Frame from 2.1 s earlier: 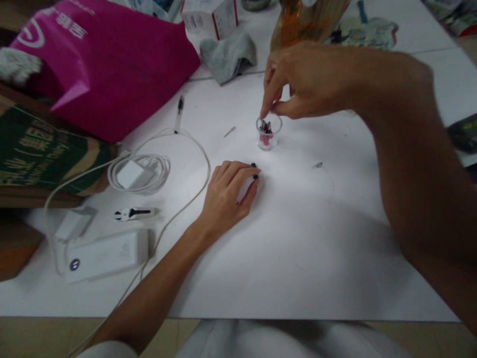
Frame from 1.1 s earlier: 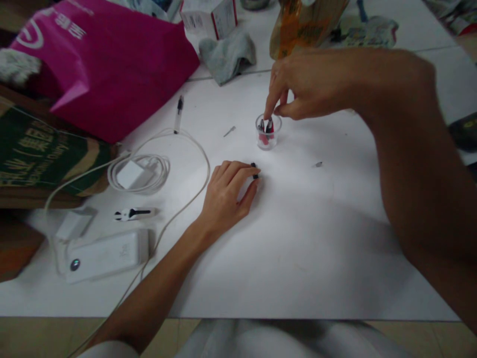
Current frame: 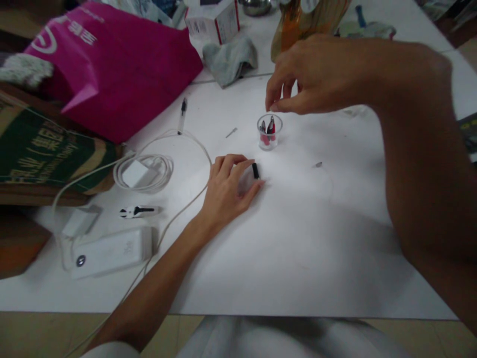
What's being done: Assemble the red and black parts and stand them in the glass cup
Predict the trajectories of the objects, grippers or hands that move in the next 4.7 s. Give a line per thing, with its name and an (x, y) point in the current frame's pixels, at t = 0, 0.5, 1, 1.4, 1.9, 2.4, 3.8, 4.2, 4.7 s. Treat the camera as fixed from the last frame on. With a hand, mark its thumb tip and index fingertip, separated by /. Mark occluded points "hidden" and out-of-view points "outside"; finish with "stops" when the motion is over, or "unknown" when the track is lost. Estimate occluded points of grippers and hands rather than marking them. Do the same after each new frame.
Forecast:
black pen grip sleeve: (256, 171) (256, 171) (253, 165) (252, 163) (255, 164) (258, 169) (276, 179) stops
silver metal pen tip: (317, 165) (317, 165) (317, 165) (314, 158) (311, 153) (305, 160) (285, 178) stops
left hand: (262, 183)/(256, 163) (265, 185)/(257, 162) (262, 178)/(254, 156) (259, 176)/(252, 152) (252, 175)/(256, 158) (254, 176)/(261, 167) (260, 184)/(278, 176) stops
right hand: (280, 107)/(271, 108) (313, 125)/(318, 120) (311, 171)/(322, 163) (313, 160)/(319, 158) (309, 158)/(310, 156) (303, 166)/(301, 162) (285, 183)/(280, 179) stops

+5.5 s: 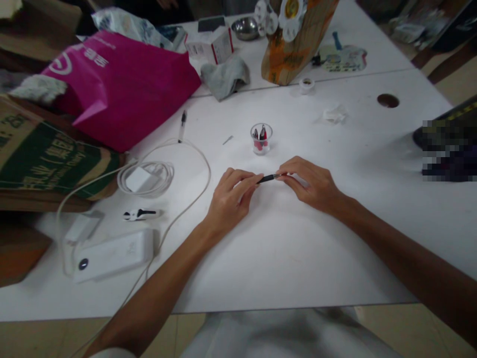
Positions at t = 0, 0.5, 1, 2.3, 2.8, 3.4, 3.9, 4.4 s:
black pen grip sleeve: (267, 179) (265, 178) (230, 162) (237, 151) (239, 162) (242, 163) (244, 165) (245, 165)
silver metal pen tip: (277, 176) (274, 175) (230, 152) (235, 139) (234, 152) (239, 154) (241, 155) (244, 157)
left hand: (257, 186)/(266, 177) (257, 186)/(265, 177) (242, 170)/(235, 166) (243, 169)/(236, 158) (243, 169)/(240, 171) (246, 170)/(242, 173) stops
right hand: (279, 180)/(276, 179) (277, 179)/(276, 177) (231, 153)/(237, 155) (234, 144)/(238, 144) (249, 132)/(248, 131) (249, 142)/(254, 129) (247, 140)/(259, 125) (253, 138)/(255, 138)

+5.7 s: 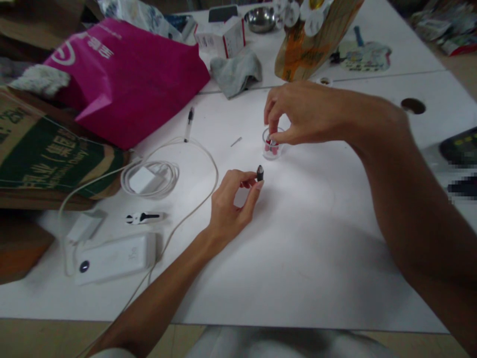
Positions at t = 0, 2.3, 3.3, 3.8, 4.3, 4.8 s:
right hand: (272, 140)/(266, 141) (273, 139)/(268, 135) (275, 135)/(265, 139) (275, 137)/(265, 140) (277, 137)/(271, 144) (283, 134)/(277, 143)

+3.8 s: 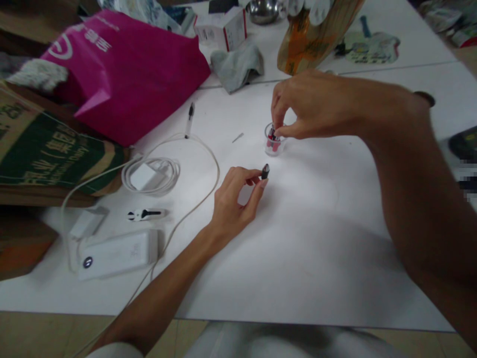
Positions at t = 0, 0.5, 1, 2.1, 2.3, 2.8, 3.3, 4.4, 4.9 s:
black pen grip sleeve: (265, 175) (264, 175) (265, 175) (264, 176) (263, 175) (260, 170) (255, 164) (274, 114) (275, 116)
silver metal pen tip: (267, 167) (266, 167) (267, 167) (266, 168) (266, 167) (261, 162) (255, 155) (276, 104) (276, 105)
left hand: (265, 182)/(265, 178) (265, 182)/(265, 179) (266, 183)/(266, 179) (265, 183)/(264, 179) (264, 182)/(264, 179) (261, 178)/(257, 180) (256, 175)/(254, 173) (259, 179)/(260, 176) (261, 180)/(261, 177)
right hand: (278, 133)/(266, 136) (279, 133)/(273, 139) (286, 129)/(279, 139) (277, 134)/(279, 135) (273, 129)/(275, 132) (253, 161)/(251, 166) (259, 151)/(252, 154) (280, 97)/(274, 98) (279, 100)/(274, 101)

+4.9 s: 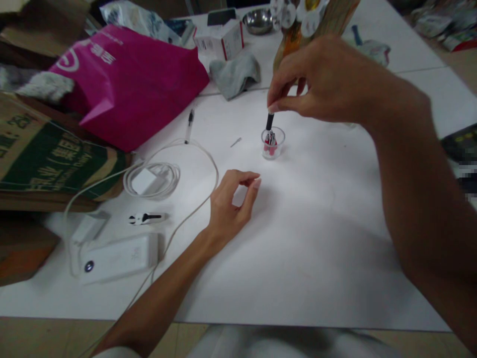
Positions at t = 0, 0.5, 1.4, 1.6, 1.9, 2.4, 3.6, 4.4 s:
black pen grip sleeve: (270, 121) (272, 127) (274, 136) stops
silver metal pen tip: (271, 111) (273, 119) (275, 129) stops
left hand: (259, 182)/(259, 180) (259, 183)/(260, 180) (261, 183)/(262, 181) (261, 183)/(262, 181) (261, 184)/(263, 181) (261, 184)/(263, 182) (253, 181)/(256, 182) (220, 151)/(233, 177)
right hand: (274, 107)/(270, 107) (278, 112)/(274, 117) (278, 123)/(273, 130) (278, 125)/(273, 131) (270, 130)/(273, 130) (269, 134)/(273, 129) (294, 79)/(309, 99) (379, 114)/(361, 157)

